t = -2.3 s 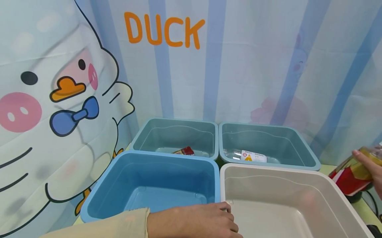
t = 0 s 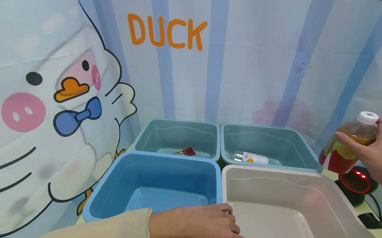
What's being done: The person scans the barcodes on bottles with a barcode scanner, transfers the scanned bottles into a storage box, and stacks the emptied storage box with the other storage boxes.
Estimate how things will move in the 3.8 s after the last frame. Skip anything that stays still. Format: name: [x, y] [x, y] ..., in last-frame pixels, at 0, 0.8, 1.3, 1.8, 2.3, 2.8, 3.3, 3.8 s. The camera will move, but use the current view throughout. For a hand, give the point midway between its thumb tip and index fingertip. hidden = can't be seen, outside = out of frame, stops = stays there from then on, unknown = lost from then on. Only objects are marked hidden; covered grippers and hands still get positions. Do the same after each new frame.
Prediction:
tea bottle with white cap and red-yellow label: [348, 145] [311, 139] [286, 138] [268, 140] [249, 141] [236, 142] [223, 140] [210, 137]
right hand: [337, 125] [292, 124] [265, 134] [249, 137] [235, 140] [224, 142] [214, 139] [202, 137]

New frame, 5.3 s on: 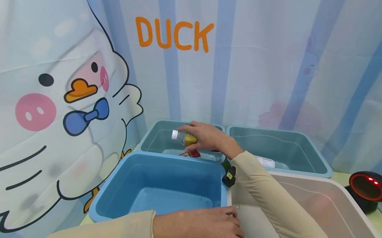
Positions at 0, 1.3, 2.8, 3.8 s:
right hand: [182, 140] [200, 136] [268, 148] [315, 171]

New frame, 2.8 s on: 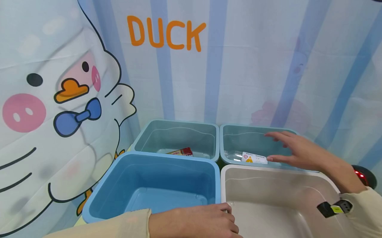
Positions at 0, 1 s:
right hand: [260, 145] [304, 166]

